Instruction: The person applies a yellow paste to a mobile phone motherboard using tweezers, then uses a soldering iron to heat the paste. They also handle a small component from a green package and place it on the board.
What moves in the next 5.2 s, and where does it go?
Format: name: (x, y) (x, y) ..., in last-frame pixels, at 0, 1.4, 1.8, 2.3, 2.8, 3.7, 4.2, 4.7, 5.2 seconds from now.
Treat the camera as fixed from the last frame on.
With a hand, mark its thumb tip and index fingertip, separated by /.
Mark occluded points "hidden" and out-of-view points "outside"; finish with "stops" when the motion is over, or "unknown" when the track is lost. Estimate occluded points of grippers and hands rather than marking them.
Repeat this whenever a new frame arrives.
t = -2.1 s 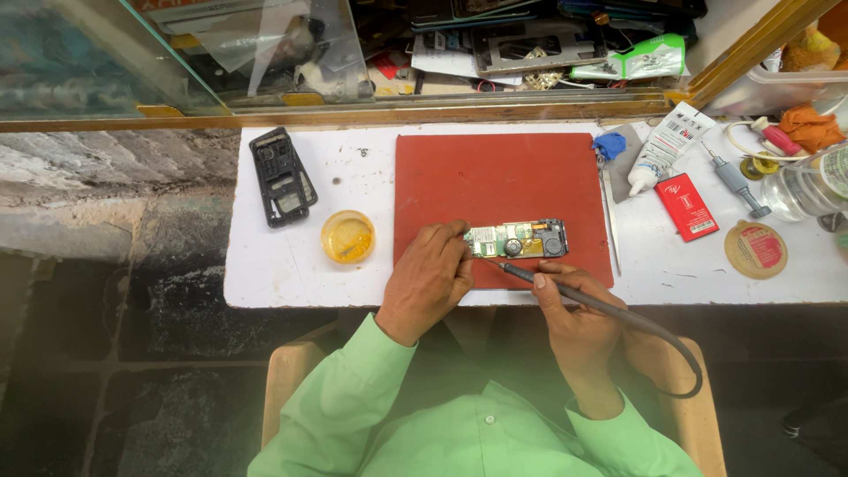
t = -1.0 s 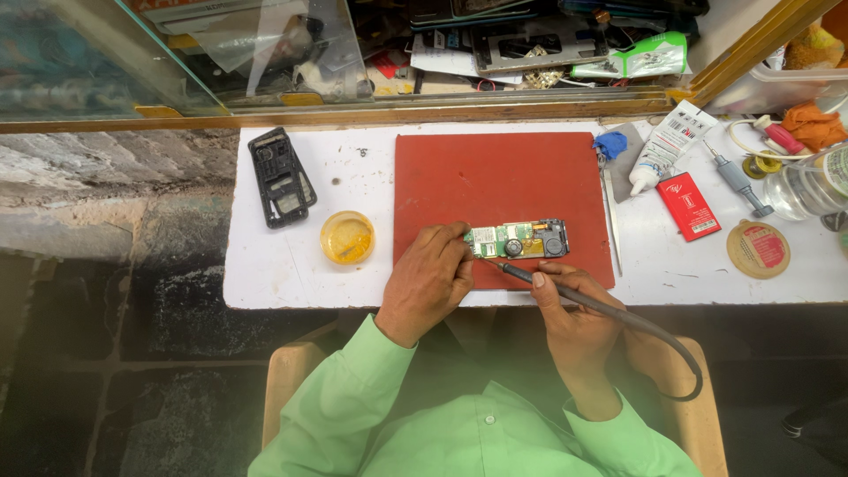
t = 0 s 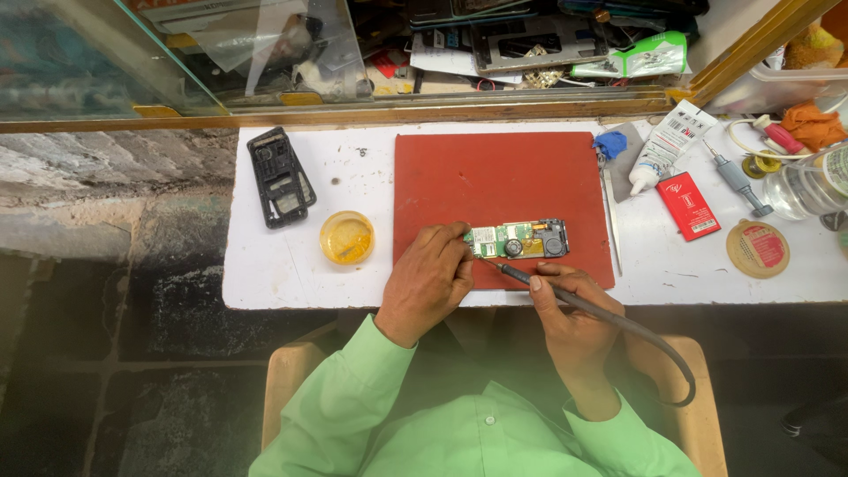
black soldering iron: (554, 290) (548, 291) (551, 291) (550, 293) (549, 293) (677, 266) (624, 196) (617, 203) (633, 200)
left hand: (469, 259)/(464, 251) (467, 260)/(464, 250) (467, 260)/(464, 250) (467, 260)/(462, 250) (464, 263)/(461, 255) (397, 206)/(392, 203) (375, 184)/(375, 180) (368, 198)/(365, 193) (449, 249)/(442, 241)
right hand: (534, 281)/(540, 284) (531, 282)/(535, 283) (532, 282)/(539, 287) (533, 284)/(539, 286) (532, 283)/(539, 286) (672, 267)/(674, 259) (638, 188)/(618, 188) (630, 217)/(609, 226) (638, 222)/(647, 213)

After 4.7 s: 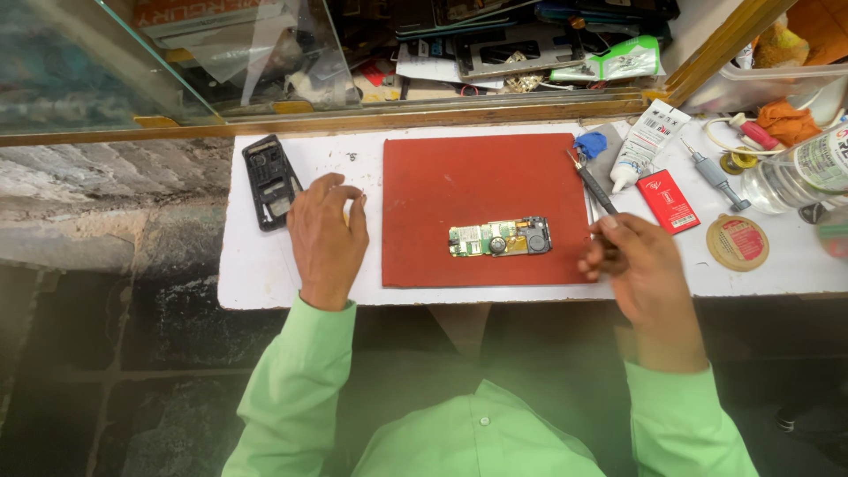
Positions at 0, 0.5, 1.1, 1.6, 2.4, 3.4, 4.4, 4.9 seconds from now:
black soldering iron: (603, 201) (618, 199) (567, 179) (558, 184) (547, 202) stops
small yellow solder wire spool: (737, 160) (737, 160) (737, 160) (737, 160) (737, 160) hidden hidden (584, 243)
left hand: (360, 201)/(357, 196) (438, 248)/(431, 241) (431, 250)/(411, 232) (347, 230)/(287, 211) (316, 240)/(268, 233) (347, 255)/(309, 244) (367, 262)/(331, 246) (480, 301)/(454, 246)
right hand: (613, 214)/(595, 224) (622, 219)/(631, 210) (583, 198)/(589, 183) (570, 221)/(581, 199) (711, 184)/(715, 170) (727, 155)/(722, 146) (665, 196)/(662, 187) (585, 263)/(594, 226)

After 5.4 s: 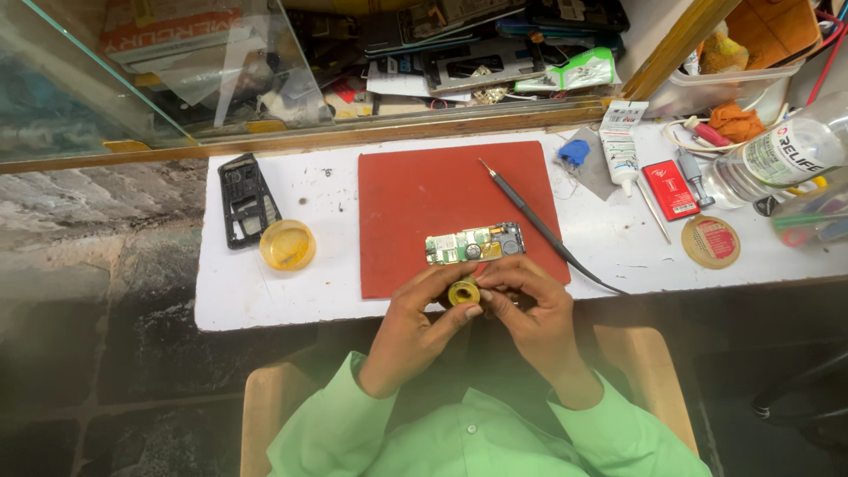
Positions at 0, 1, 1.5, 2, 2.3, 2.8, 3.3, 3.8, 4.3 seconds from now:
black soldering iron: (522, 207) (525, 208) (528, 217) (498, 231) (514, 248) (514, 302) (582, 275) (557, 283) (550, 285)
small yellow solder wire spool: (464, 294) (378, 257) (430, 287) (497, 274) (507, 299) (496, 338) (420, 287) (431, 282) (446, 285)
left hand: (477, 308)/(477, 266) (379, 260)/(383, 238) (424, 292)/(448, 272) (498, 277)/(516, 242) (501, 300)/(531, 268) (488, 336)/(527, 322) (416, 283)/(429, 271) (458, 273)/(452, 272) (469, 273)/(465, 272)
right hand: (484, 295)/(481, 284) (540, 239)/(551, 221) (563, 253)/(560, 240) (536, 309)/(545, 301) (502, 323)/(519, 279) (528, 337)/(513, 286) (599, 279)/(579, 263) (575, 279)/(551, 275) (567, 281)/(542, 278)

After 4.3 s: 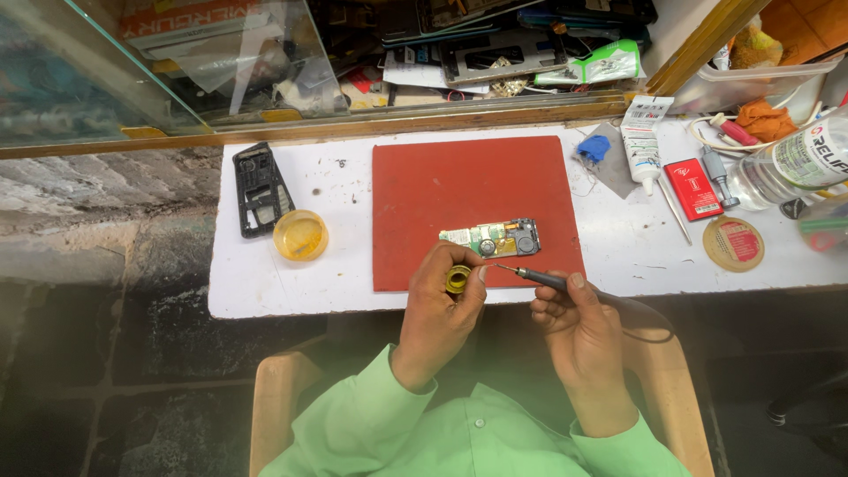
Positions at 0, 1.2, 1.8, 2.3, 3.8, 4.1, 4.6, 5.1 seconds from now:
black soldering iron: (563, 284) (627, 276) (591, 301) (577, 297) (584, 298) (587, 297) (590, 298) (587, 316)
small yellow solder wire spool: (458, 280) (432, 283) (463, 287) (467, 287) hidden hidden hidden (338, 206)
left hand: (481, 268)/(477, 267) (455, 270)/(449, 270) (486, 281)/(479, 278) (490, 281)/(482, 279) (356, 202)/(351, 199) (351, 187)/(349, 188) (352, 192)/(346, 174) (444, 259)/(440, 231)
right hand: (581, 280)/(554, 276) (629, 264)/(618, 273) (609, 296)/(588, 292) (595, 292)/(574, 288) (603, 291)/(578, 286) (606, 291)/(583, 286) (609, 293)/(586, 286) (583, 307)/(576, 293)

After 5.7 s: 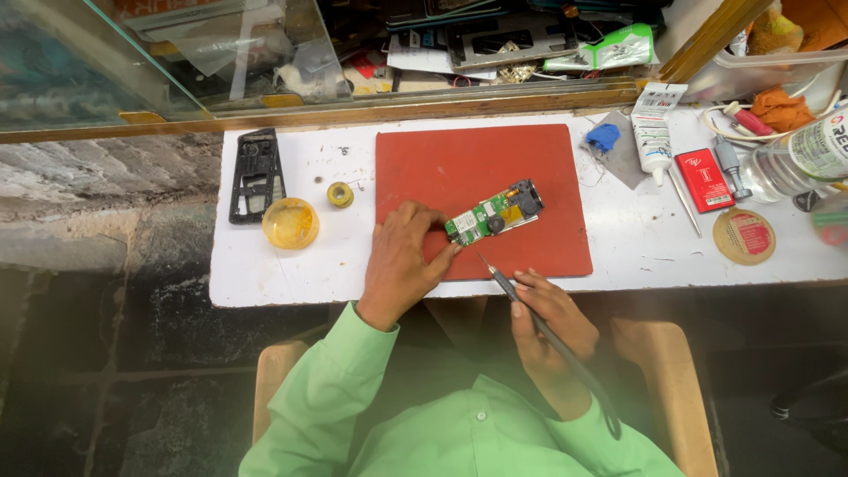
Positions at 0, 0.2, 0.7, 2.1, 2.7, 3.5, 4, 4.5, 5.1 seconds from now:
black soldering iron: (533, 318) (524, 315) (519, 315) stops
right hand: (516, 301)/(521, 290) (501, 291)/(508, 280) (498, 293)/(503, 281) stops

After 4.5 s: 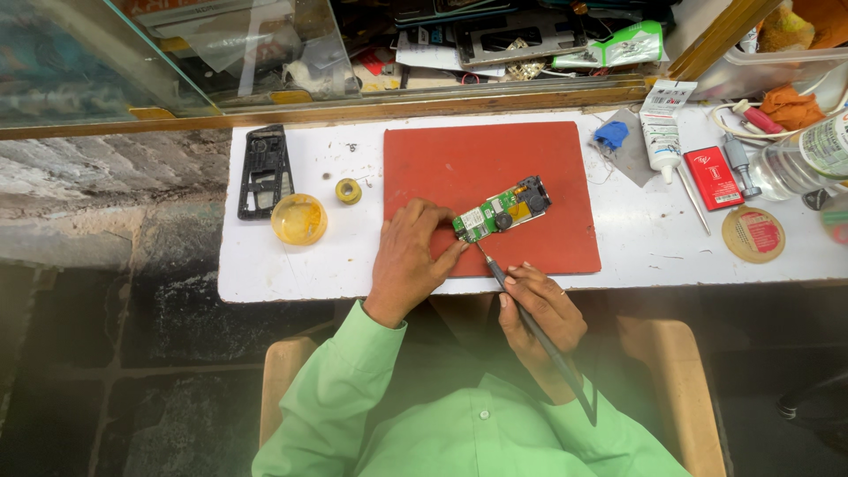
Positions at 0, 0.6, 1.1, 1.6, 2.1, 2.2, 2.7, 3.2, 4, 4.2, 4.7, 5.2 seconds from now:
black soldering iron: (525, 314) (525, 314) (529, 314) (525, 314) (526, 314) (526, 314) (525, 314) (526, 315) (603, 271) (640, 231) (577, 141) (573, 241)
right hand: (503, 289)/(509, 277) (503, 290)/(509, 278) (505, 289)/(511, 277) (502, 288)/(508, 276) (503, 290)/(509, 278) (504, 290)/(510, 278) (502, 290)/(509, 278) (503, 290)/(510, 277) (604, 269)/(603, 257) (653, 226)/(640, 222) (583, 135)/(571, 138) (557, 238)/(555, 225)

